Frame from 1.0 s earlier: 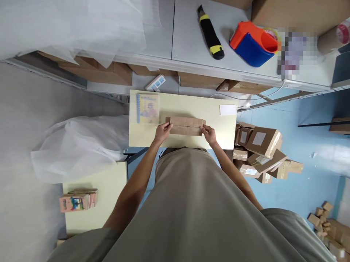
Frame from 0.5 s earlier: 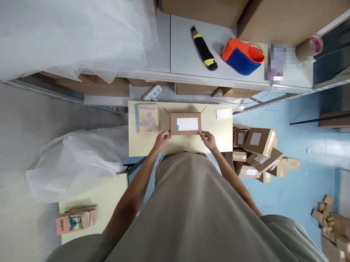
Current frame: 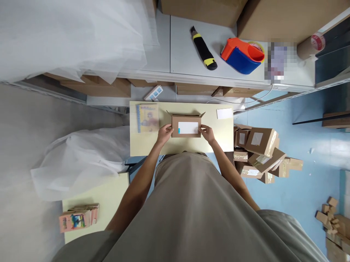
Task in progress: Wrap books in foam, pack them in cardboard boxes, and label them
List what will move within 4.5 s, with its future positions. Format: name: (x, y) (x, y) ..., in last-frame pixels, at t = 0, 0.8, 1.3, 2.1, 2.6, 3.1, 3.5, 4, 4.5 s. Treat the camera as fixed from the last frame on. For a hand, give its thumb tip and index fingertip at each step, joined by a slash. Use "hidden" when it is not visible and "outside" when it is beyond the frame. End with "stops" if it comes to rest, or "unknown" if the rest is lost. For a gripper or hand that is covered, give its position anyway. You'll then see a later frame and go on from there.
small brown cardboard box: (186, 126) (188, 125) (185, 125) (188, 125) (188, 125) (190, 127) (195, 130) stops
left hand: (173, 129)/(172, 125) (173, 134)/(175, 125) (180, 134)/(176, 123) (177, 134)/(175, 133) (177, 135)/(178, 136) (164, 133)/(165, 129) (138, 126)/(138, 122) (140, 125)/(141, 123) unknown
right hand: (198, 127)/(199, 126) (207, 129)/(206, 122) (198, 124)/(196, 117) (203, 112)/(202, 108) (200, 117)/(198, 118) (194, 117)/(191, 114) (151, 123)/(153, 118) (147, 120)/(149, 117) (152, 118)/(156, 118)

